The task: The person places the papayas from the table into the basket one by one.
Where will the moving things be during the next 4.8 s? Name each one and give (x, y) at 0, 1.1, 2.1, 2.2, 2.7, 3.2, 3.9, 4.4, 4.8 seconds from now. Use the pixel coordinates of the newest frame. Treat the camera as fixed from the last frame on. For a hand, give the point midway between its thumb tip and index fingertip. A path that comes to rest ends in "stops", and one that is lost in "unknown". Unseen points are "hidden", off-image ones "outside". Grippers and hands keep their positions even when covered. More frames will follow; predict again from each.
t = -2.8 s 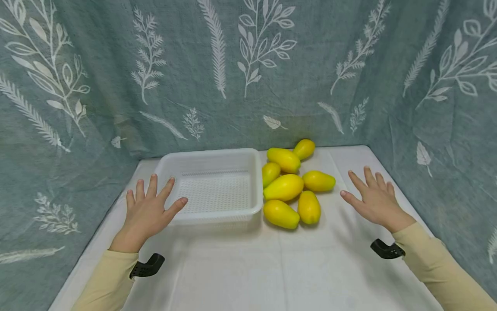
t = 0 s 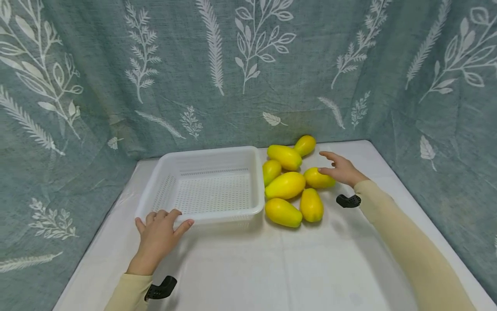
yellow papaya: (319, 179) (317, 180) (238, 164) (228, 173) (220, 200) stops
right hand: (307, 161) (300, 174) (227, 155) (217, 165) (208, 191) (217, 176) (316, 157) (304, 185) (294, 194)

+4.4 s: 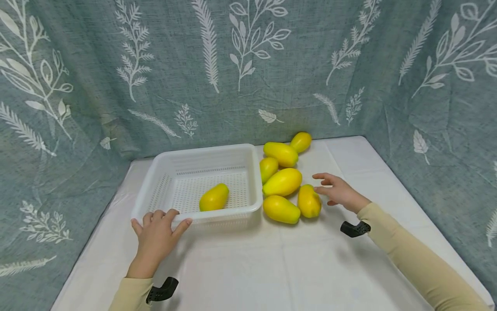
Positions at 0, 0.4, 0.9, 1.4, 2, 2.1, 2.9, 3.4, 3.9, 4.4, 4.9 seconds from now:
yellow papaya: (309, 201) (307, 201) (308, 202) (303, 165) (247, 165) (243, 169) (214, 197) (193, 190) stops
right hand: (301, 181) (291, 191) (293, 190) (289, 156) (234, 155) (229, 160) (206, 189) (212, 182) (267, 154) (292, 163) (270, 194)

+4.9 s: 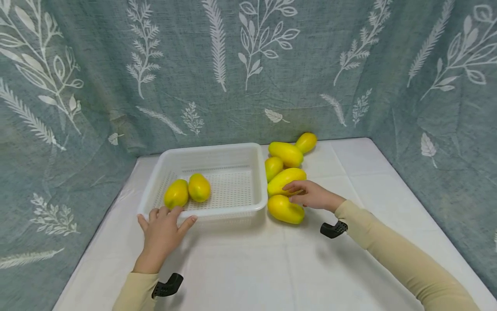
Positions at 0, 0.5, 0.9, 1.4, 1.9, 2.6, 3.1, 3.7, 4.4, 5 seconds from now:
yellow papaya: (286, 209) (283, 212) (285, 211) (288, 175) (251, 171) (222, 189) (217, 200) (225, 194) stops
right hand: (275, 193) (267, 207) (270, 204) (273, 169) (238, 164) (210, 182) (209, 192) (243, 158) (299, 164) (285, 174)

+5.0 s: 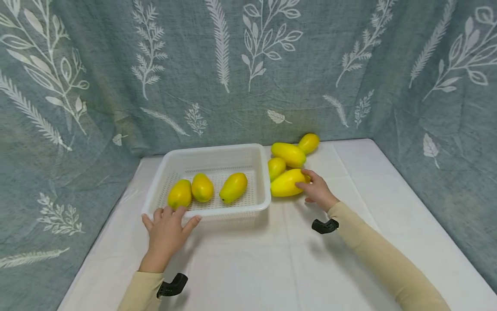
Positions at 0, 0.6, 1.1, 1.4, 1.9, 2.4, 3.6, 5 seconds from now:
large yellow papaya: (290, 183) (287, 181) (292, 179) (294, 161) (257, 164) (238, 185) (225, 192) (225, 192)
right hand: (288, 175) (279, 170) (285, 166) (285, 149) (247, 150) (224, 173) (232, 163) (263, 163)

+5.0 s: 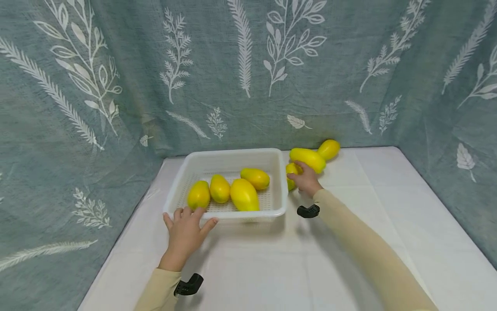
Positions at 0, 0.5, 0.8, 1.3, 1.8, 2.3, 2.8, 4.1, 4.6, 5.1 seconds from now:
yellow papaya: (293, 175) (292, 174) (292, 178) (309, 164) (300, 157) (263, 175) (259, 192) (260, 198) stops
long yellow papaya: (308, 160) (308, 160) (308, 160) (308, 160) (308, 160) (308, 160) (308, 160) (308, 160) (299, 170) (295, 172)
right hand: (281, 167) (277, 170) (281, 172) (298, 157) (289, 152) (251, 169) (245, 180) (298, 153) (284, 165) (280, 168)

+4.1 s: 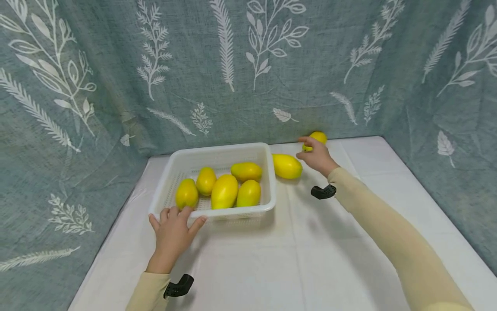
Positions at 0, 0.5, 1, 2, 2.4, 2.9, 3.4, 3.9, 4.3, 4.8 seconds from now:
long yellow papaya: (285, 167) (282, 167) (279, 167) (279, 146) (249, 161) (235, 170) stops
right hand: (285, 147) (271, 160) (267, 163) (268, 141) (239, 154) (233, 163) (250, 152) (292, 143) (316, 138) (315, 135)

